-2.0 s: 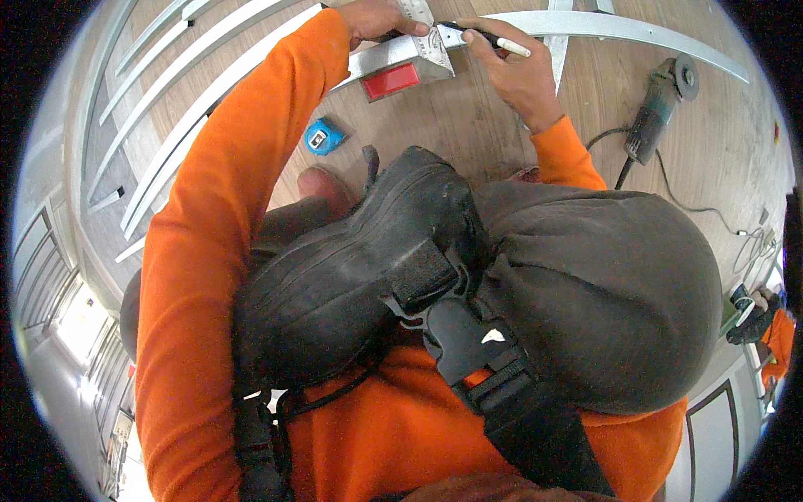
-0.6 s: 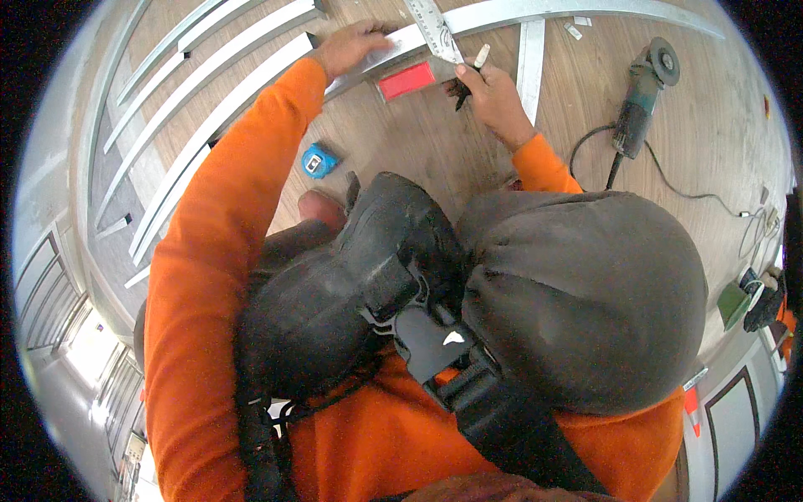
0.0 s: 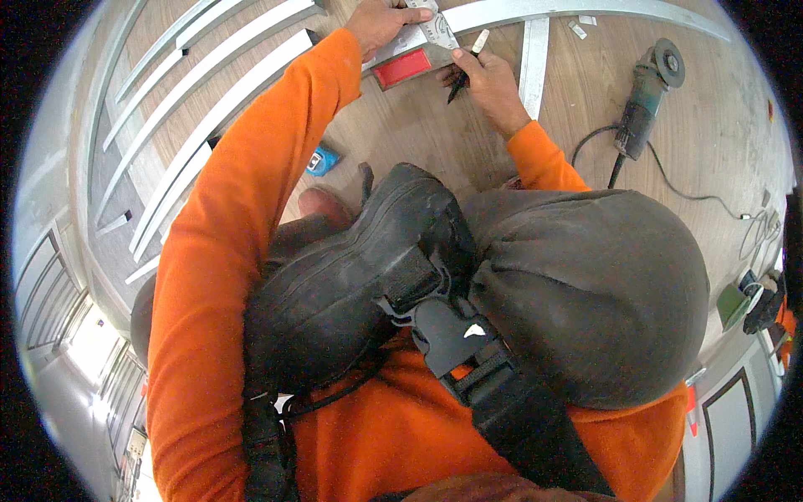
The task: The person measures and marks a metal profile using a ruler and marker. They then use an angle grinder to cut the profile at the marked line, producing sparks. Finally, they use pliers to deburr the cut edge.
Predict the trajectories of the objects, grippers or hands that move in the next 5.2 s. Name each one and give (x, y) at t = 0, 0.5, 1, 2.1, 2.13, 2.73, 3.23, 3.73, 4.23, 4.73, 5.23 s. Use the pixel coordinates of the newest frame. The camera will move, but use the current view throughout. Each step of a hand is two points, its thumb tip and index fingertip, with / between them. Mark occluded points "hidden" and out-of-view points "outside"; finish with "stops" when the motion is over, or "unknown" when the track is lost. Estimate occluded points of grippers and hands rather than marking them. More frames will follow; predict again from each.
steel try square with red handle: (435, 33) (442, 37) (441, 36) (427, 41) (427, 41) (427, 42) (412, 49) stops
black marker with white cap: (467, 67) (516, 50) (504, 37) (503, 29) (503, 29) (495, 35) (506, 38) (486, 26) (465, 23) (491, 51) (466, 38)
long silver metal profile: (401, 40) (406, 40) (403, 41) (391, 47) (392, 47) (391, 47) (383, 50) stops
left hand: (426, 15)/(424, 14) (430, 13)/(425, 11) (431, 14)/(425, 16) (418, 18)/(409, 23) (418, 17)/(410, 23) (418, 18)/(410, 25) (401, 24)/(398, 29) (409, 22)/(403, 27) (407, 23)/(397, 32) stops
right hand: (455, 52)/(449, 63) (499, 35)/(500, 36) (494, 28)/(488, 25) (499, 21)/(486, 17) (498, 21)/(485, 17) (480, 27)/(476, 29) (501, 29)/(491, 30) (479, 22)/(471, 24) (456, 20)/(447, 16) (478, 49)/(475, 43) (452, 36)/(453, 26)

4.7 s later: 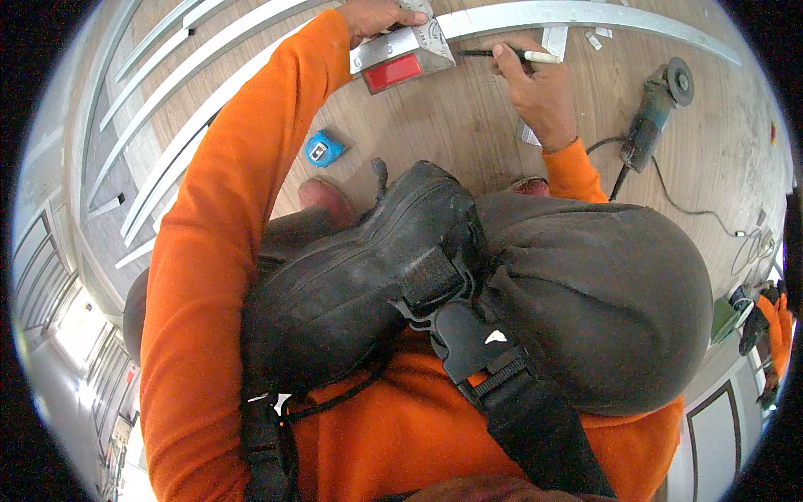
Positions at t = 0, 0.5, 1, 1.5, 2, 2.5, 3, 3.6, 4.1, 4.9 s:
steel try square with red handle: (429, 43) (428, 42) (428, 39) (436, 64) (475, 11) outside (573, 54) (578, 42) (581, 48) (583, 48)
black marker with white cap: (508, 54) (485, 38) (464, 70) (482, 97) (529, 74) (571, 78) (586, 117) (597, 98) (630, 105) (645, 64)
long silver metal profile: (395, 44) (393, 45) (394, 45) (407, 47) (457, 31) (397, 32) (398, 70) (529, 49) stops
left hand: (422, 18)/(411, 25) (420, 18)/(408, 26) (419, 33)/(412, 22) (416, 67)/(397, 36) (409, 48)/(424, 19) (206, 165)/(203, 137) (418, 39)/(419, 23) (587, 31)/(571, 27) stops
right hand: (495, 51)/(492, 44) (472, 35)/(473, 26) (450, 61)/(448, 67) (465, 89)/(461, 86) (515, 65)/(505, 54) (565, 63)/(546, 51) (584, 104)/(575, 100) (596, 81)/(586, 85) (632, 90)/(624, 94) (645, 52)/(635, 47)

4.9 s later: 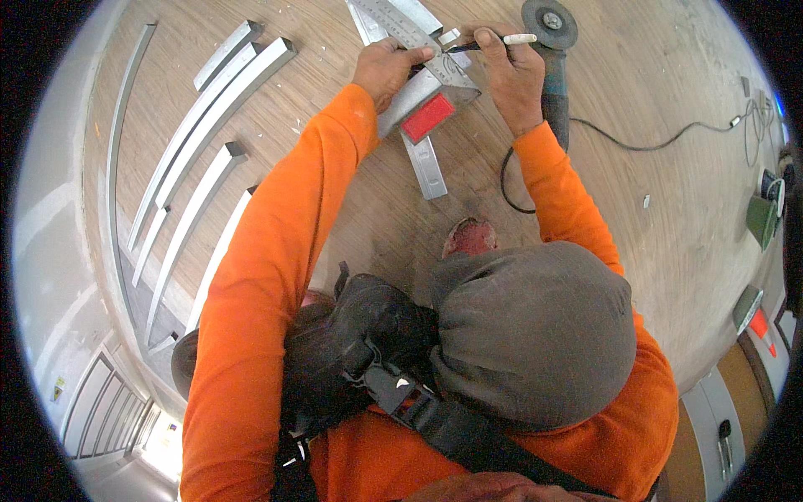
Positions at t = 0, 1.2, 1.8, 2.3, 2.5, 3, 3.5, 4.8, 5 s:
steel try square with red handle: (442, 68) (411, 86) (422, 88) (425, 85) (426, 85) (426, 85) (427, 86) (420, 98) (424, 95)
black marker with white cap: (492, 44) (466, 123) (463, 127) (469, 135) (484, 116) (515, 87) (475, 70) (468, 135) (469, 134)
long silver metal profile: (391, 114) (376, 126) (378, 132) (374, 137) (372, 138) (371, 140) (370, 142) (342, 176) (355, 165)
left hand: (434, 51)/(423, 55) (368, 155)/(353, 121) (414, 73)/(404, 72) (419, 74)/(405, 74) (421, 74)/(404, 75) (421, 75)/(403, 73) (420, 75)/(405, 74) (398, 135)/(384, 105) (416, 87)/(403, 87)
right hand: (479, 34)/(473, 34) (447, 133)/(445, 132) (449, 119)/(440, 124) (455, 115)/(448, 128) (468, 112)/(465, 131) (520, 72)/(503, 79) (465, 65)/(467, 72) (460, 121)/(457, 120) (461, 122)/(457, 117)

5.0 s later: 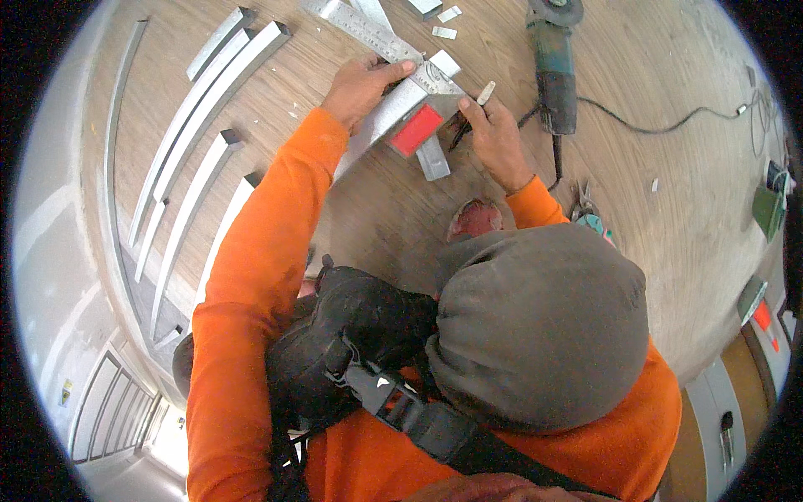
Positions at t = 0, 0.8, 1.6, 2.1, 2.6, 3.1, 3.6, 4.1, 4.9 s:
black marker with white cap: (472, 114) (528, 88) (529, 89) (485, 59) (502, 69) (477, 114) (479, 121) (475, 117) (486, 65)
long silver metal profile: (354, 146) (364, 135) (363, 139) (363, 139) (363, 141) (336, 164) (336, 170) (366, 139) (364, 141)
left hand: (416, 65)/(403, 66) (419, 60)/(410, 60) (420, 62)/(412, 59) (420, 60)/(411, 58) (421, 62)/(411, 58) (398, 125)/(381, 108) (398, 129)/(373, 98) (418, 61)/(408, 62) (419, 60)/(410, 62)
right hand: (463, 101)/(459, 97) (531, 73)/(517, 81) (528, 67)/(517, 75) (473, 57)/(472, 54) (492, 63)/(493, 64) (465, 103)/(466, 106) (466, 110)/(465, 112) (468, 100)/(463, 114) (479, 57)/(479, 57)

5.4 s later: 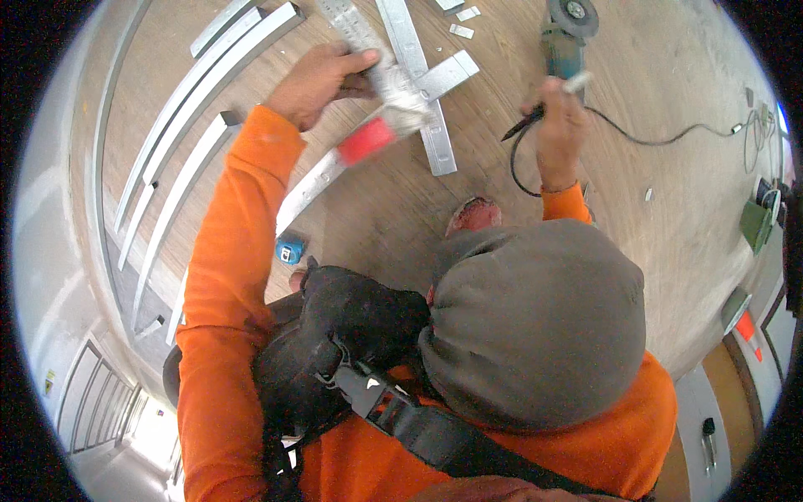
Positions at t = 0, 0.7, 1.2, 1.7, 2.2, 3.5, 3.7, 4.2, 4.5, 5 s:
steel try square with red handle: (391, 85) (287, 110) (283, 122) stops
black marker with white cap: (546, 107) (396, 171) (386, 116) (332, 175) (309, 189) (347, 181) (331, 219) stops
long silver metal profile: (320, 178) (335, 194) (330, 126) (284, 175) (284, 175) (284, 175) (284, 175) (335, 87) outside outside
short silver metal profile: (418, 75) (418, 75) (418, 75) (418, 75) (418, 75) (418, 75) (418, 75) (352, 68) (366, 95) (366, 95)
left hand: (380, 52)/(379, 60) (304, 132)/(289, 106) (360, 126)/(350, 100) (319, 180)/(316, 173) (337, 178)/(346, 176) (345, 199)/(339, 192) (329, 216)/(315, 194) (329, 117)/(310, 90) (417, 29)/(392, 7) (414, 14)/outside
right hand: (546, 85)/(532, 91) (414, 166)/(403, 130) (418, 105)/(420, 82) (381, 139)/(385, 136) (370, 112)/(369, 113) (370, 151)/(373, 159) (400, 144)/(416, 120) (388, 141)/(402, 104) (461, 61)/(474, 36) (460, 57)/(486, 30)

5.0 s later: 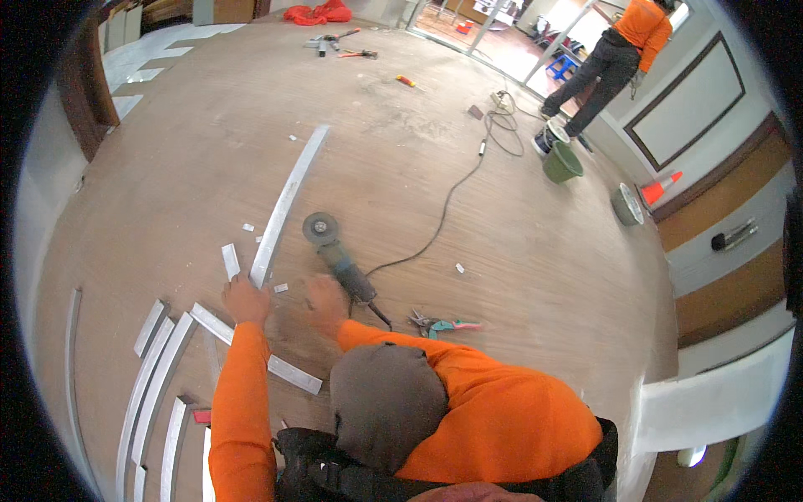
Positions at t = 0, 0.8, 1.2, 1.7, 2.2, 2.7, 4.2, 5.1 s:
long silver metal profile: (260, 270) (275, 310) (221, 417) (221, 417) (221, 417) (221, 417) (233, 415) (233, 416)
corded angle grinder: (338, 257) (357, 280) (345, 279) (322, 300) (324, 302) stops
left hand: (262, 290)/(244, 278) (275, 341)/(256, 330) (363, 355)/(342, 335) (367, 354)/(344, 337) (361, 344)/(331, 326) (366, 343)/(349, 336) (270, 399)/(252, 395) (269, 399)/(252, 395)
right hand: (300, 301)/(302, 274) (351, 299)/(360, 288) (344, 298)/(353, 286) (331, 309)/(320, 312) (348, 285)/(321, 303) (356, 290)/(330, 310) (350, 324)/(345, 300) (342, 327)/(335, 303)

